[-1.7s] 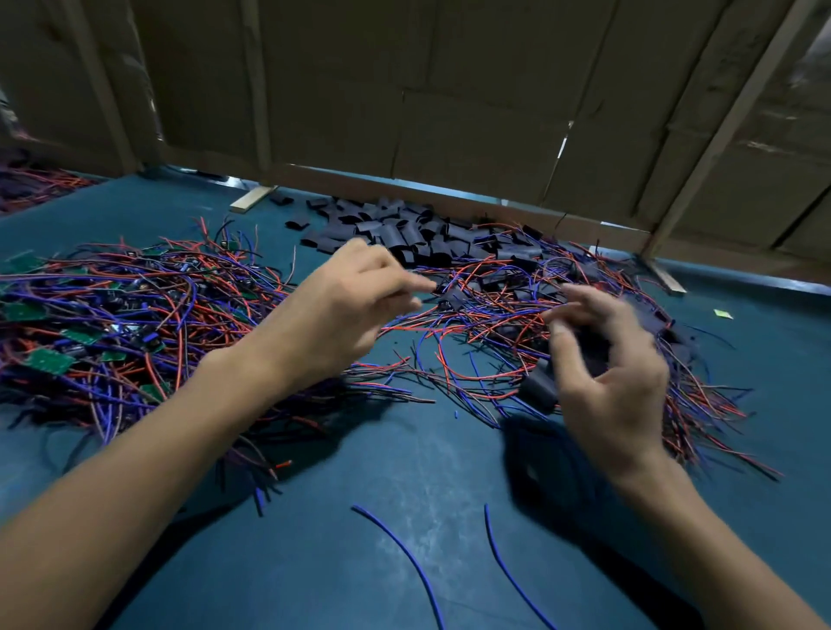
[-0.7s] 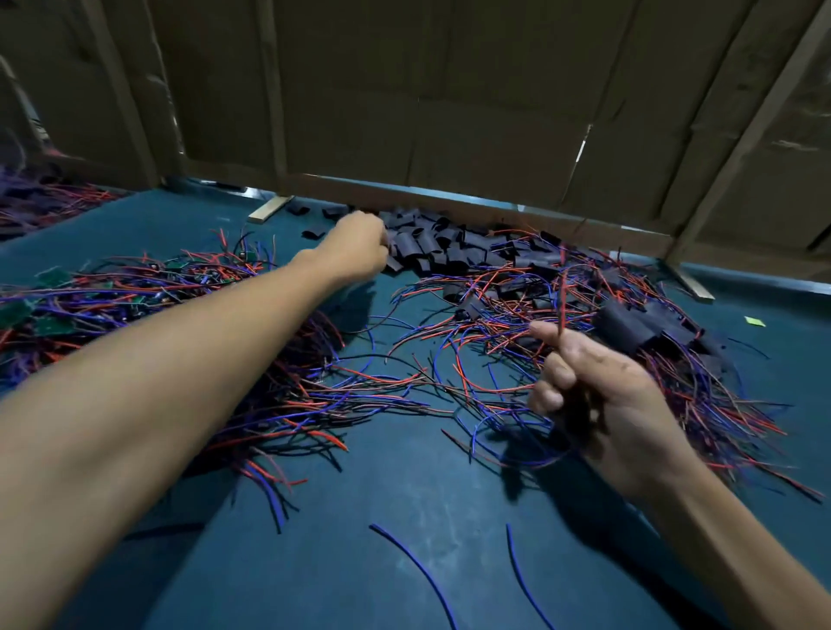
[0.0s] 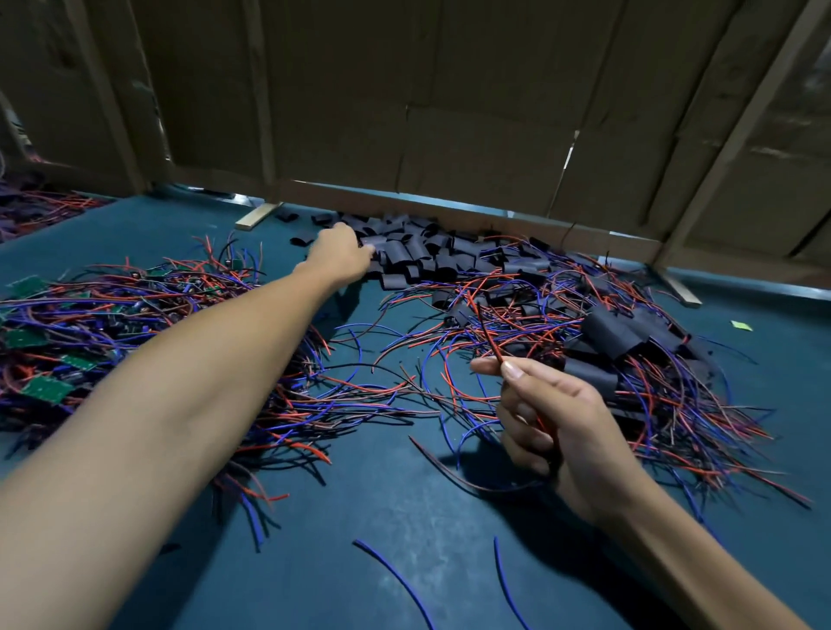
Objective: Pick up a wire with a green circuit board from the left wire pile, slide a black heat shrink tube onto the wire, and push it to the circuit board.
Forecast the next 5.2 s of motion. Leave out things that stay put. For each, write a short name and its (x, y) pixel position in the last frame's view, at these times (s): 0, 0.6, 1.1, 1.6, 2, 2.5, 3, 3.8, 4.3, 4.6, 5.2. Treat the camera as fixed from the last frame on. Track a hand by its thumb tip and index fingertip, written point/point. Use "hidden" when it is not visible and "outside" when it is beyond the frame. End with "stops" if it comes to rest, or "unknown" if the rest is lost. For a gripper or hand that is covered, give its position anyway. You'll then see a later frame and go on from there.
wire with green circuit board: (543, 426) (560, 427) (577, 417) (541, 434) (539, 439) (525, 431) (490, 424) (441, 406) (449, 414) (445, 417) (445, 407)
black heat shrink tube: hidden (389, 301) (392, 380) (390, 389) (404, 413) (372, 370) (416, 413) (421, 408) (426, 421) (424, 425) (419, 410)
left hand: (373, 245)/(349, 262) (383, 318)/(393, 280) (424, 385)/(405, 381) (446, 396)/(379, 403) (438, 403)/(394, 408) (392, 354)/(345, 371) (406, 385)/(389, 404) (417, 389)/(394, 405) (414, 381)/(397, 405) (437, 377)/(405, 408) (432, 381)/(395, 406)
right hand: (503, 372)/(468, 367) (523, 352)/(498, 356) (508, 379)/(501, 381) (475, 412)/(465, 400) (468, 435)/(470, 437) (485, 408)/(481, 395) (450, 419)/(478, 407) (453, 428)/(439, 411) (462, 426)/(449, 415) (464, 436)/(443, 421) (463, 417)/(436, 406)

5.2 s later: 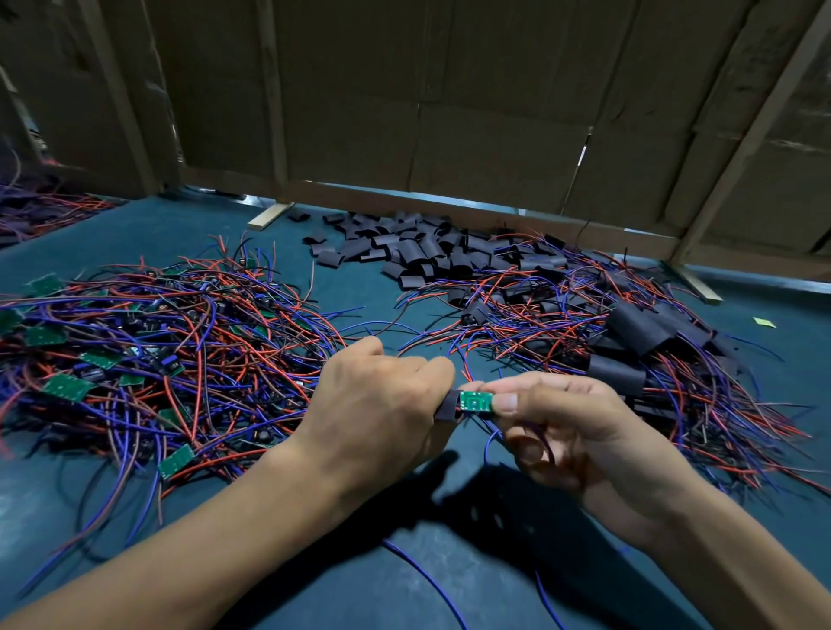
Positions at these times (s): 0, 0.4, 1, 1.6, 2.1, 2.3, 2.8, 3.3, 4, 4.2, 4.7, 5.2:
black heat shrink tube: (447, 407) (450, 404) (464, 402) hidden hidden hidden hidden hidden hidden hidden hidden hidden
wire with green circuit board: hidden hidden hidden hidden (329, 393) (322, 342) (560, 432) (579, 411) (574, 417) (587, 432) (585, 420) (563, 420)
black heat shrink tube: hidden hidden hidden hidden hidden hidden hidden hidden (383, 310) (435, 304) (487, 353) (405, 315)
left hand: (459, 377)/(422, 402) (461, 389)/(423, 407) (465, 408)/(457, 379) (329, 322)/(343, 299) (385, 377)/(375, 370) (407, 295)/(396, 300) (552, 303)/(554, 307) (387, 259)/(388, 246) (385, 315)/(389, 276) (432, 321)/(452, 253) (478, 368)/(488, 319) (413, 319)/(421, 304)
right hand: (495, 413)/(464, 402) (491, 410)/(475, 396) (472, 428)/(486, 390) (671, 319)/(670, 305) (656, 333)/(643, 309) (634, 334)/(622, 321) (617, 312)/(538, 344) (544, 360)/(514, 376) (541, 336)/(502, 345) (545, 355)/(510, 363) (532, 368)/(532, 411) (525, 401)/(517, 392)

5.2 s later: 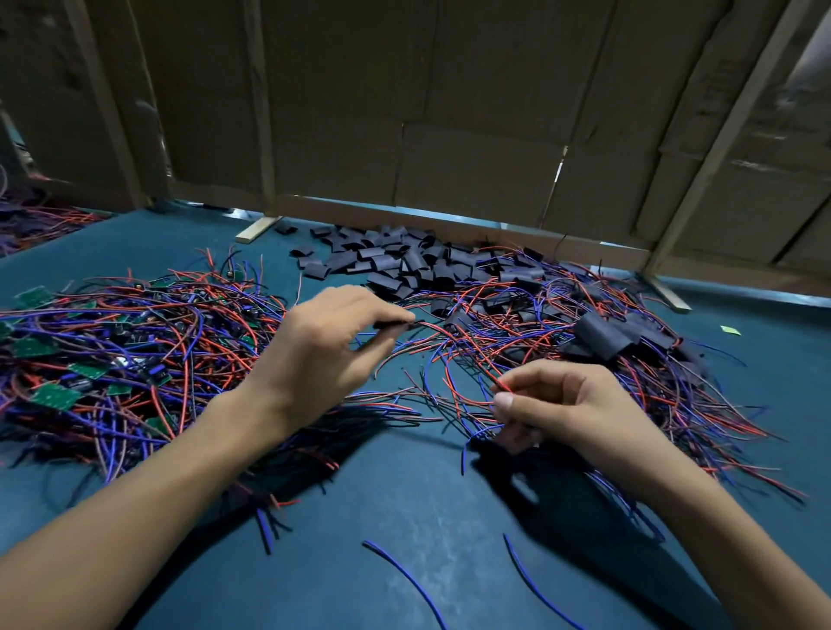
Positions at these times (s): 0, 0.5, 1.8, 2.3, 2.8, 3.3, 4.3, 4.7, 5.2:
wire with green circuit board: (535, 422) (547, 408) (481, 383) (476, 403) (468, 403) (494, 402) (647, 331) hidden hidden
black heat shrink tube: (387, 325) (405, 337) (453, 385) (457, 398) (457, 401) (486, 402) (644, 330) hidden hidden
wire with green circuit board: hidden hidden hidden hidden hidden hidden hidden (298, 363) (309, 286)
left hand: (394, 328)/(402, 315) (401, 343)/(410, 320) (452, 391)/(467, 347) (460, 400)/(475, 368) (474, 408)/(487, 365) (493, 400)/(506, 356) (289, 353)/(299, 348) (311, 351)/(313, 347) (372, 255)/(374, 247)
right hand: (499, 405)/(493, 397) (517, 390)/(508, 372) (495, 405)/(497, 382) (493, 415)/(489, 400) (488, 411)/(486, 400) (494, 407)/(499, 394) (642, 344)/(640, 314) (636, 294)/(619, 284) (407, 292)/(406, 278)

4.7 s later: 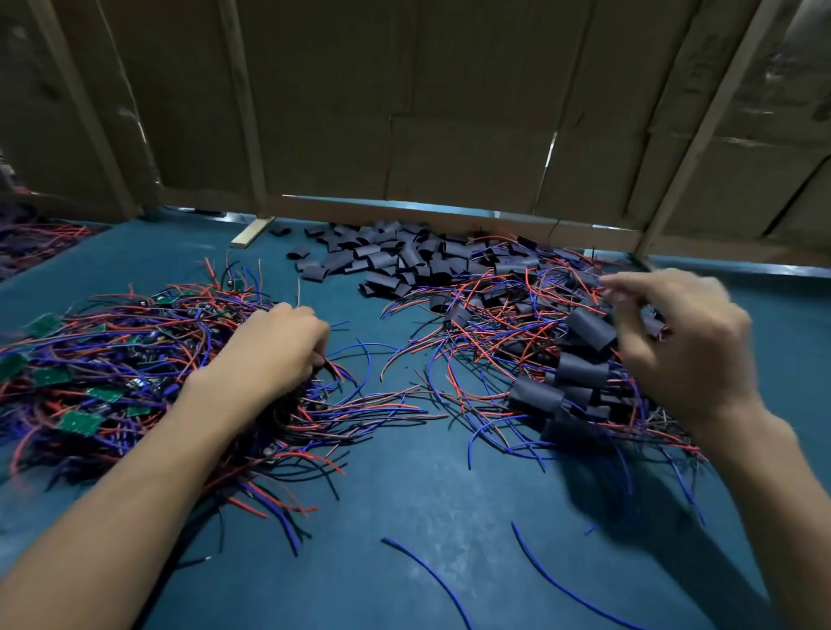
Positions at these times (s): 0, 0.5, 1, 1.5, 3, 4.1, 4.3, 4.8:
wire with green circuit board: (305, 370) (312, 299) (377, 308) (413, 267) (517, 262) (524, 268) (522, 266) (493, 287)
black heat shrink tube: hidden hidden hidden hidden (389, 292) (420, 298) (412, 291) (410, 293)
left hand: (317, 358)/(319, 353) (371, 264)/(372, 257) (411, 237)/(413, 232) (395, 161)/(392, 164) (369, 288)/(384, 285) (415, 317)/(415, 280) (415, 311)/(407, 272) (401, 306)/(404, 274)
right hand: (628, 292)/(611, 282) (408, 299)/(405, 284) (399, 278)/(390, 272) (402, 300)/(386, 275) (488, 234)/(483, 255) (459, 255)/(468, 268) (455, 258)/(465, 267) (430, 287)/(443, 304)

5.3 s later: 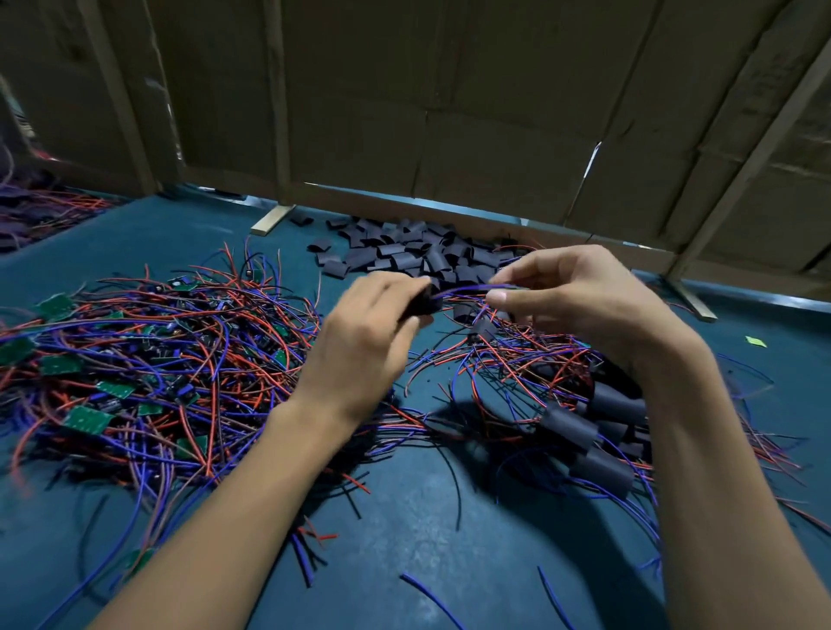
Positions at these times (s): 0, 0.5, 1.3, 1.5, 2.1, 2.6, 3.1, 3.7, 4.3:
wire with green circuit board: (532, 301) (463, 309) (601, 329) stops
black heat shrink tube: (421, 301) (449, 311) (601, 330) stops
wire with green circuit board: hidden hidden hidden (339, 366) (484, 268) (563, 298) (587, 299) (582, 291) (575, 285)
black heat shrink tube: hidden hidden (382, 313) (382, 313) (382, 313) (387, 315) (455, 231) (460, 234) (471, 251)
left hand: (410, 319)/(417, 280) (430, 327)/(437, 284) (355, 351)/(365, 352) (348, 344)/(349, 347) (473, 195)/(475, 187) (391, 325)/(387, 319) (454, 257)/(467, 188) (451, 264)/(468, 222) (458, 277)/(480, 238)
right hand: (488, 300)/(489, 289) (462, 304)/(464, 299) (628, 300)/(634, 279) (599, 279)/(601, 261) (483, 278)/(468, 259) (524, 230)/(495, 267) (541, 224)/(527, 243) (536, 212)/(533, 233) (513, 222)/(525, 249)

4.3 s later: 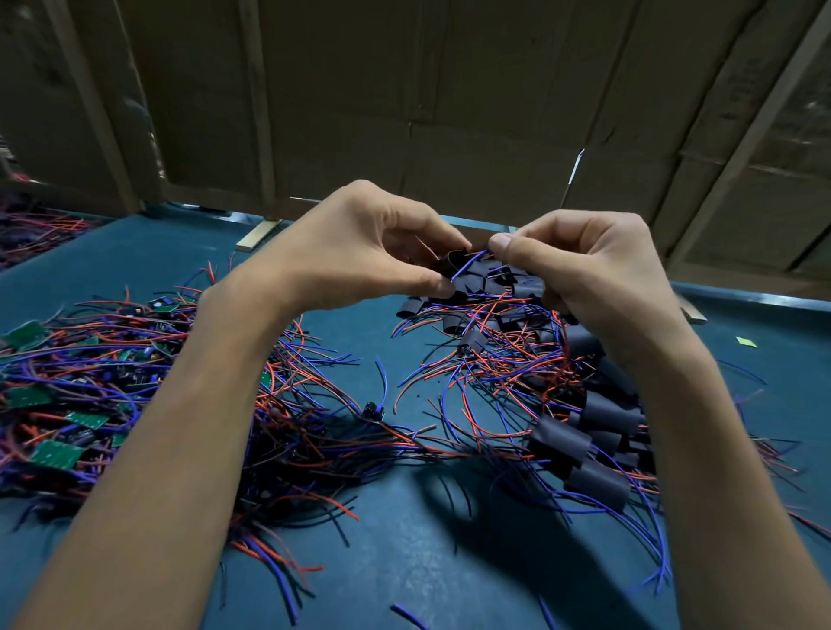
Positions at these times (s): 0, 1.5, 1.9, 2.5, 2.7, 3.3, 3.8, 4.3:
wire with green circuit board: (561, 296) (468, 295) (475, 288) (585, 339) (585, 339) (586, 340) (586, 340) hidden
black heat shrink tube: (453, 265) (456, 296) (473, 288) (585, 339) (585, 339) (586, 340) (586, 340) hidden
bunch of black heat shrink tubes: (435, 288) (435, 288) (435, 288) (435, 288) (435, 288) (401, 268) (375, 341) (403, 351)
left hand: (442, 291)/(463, 251) (448, 310)/(462, 281) (461, 314)/(465, 262) (275, 337)/(270, 334) (280, 336)/(275, 334) (304, 344)/(297, 339) (338, 319)/(336, 314) (409, 242)/(418, 249)
right hand: (494, 234)/(508, 261) (467, 289)/(467, 290) (504, 294)/(509, 276) (590, 247)/(576, 240) (415, 239)/(445, 214) (366, 290)/(383, 277) (372, 365)/(381, 339) (504, 221)/(489, 266)

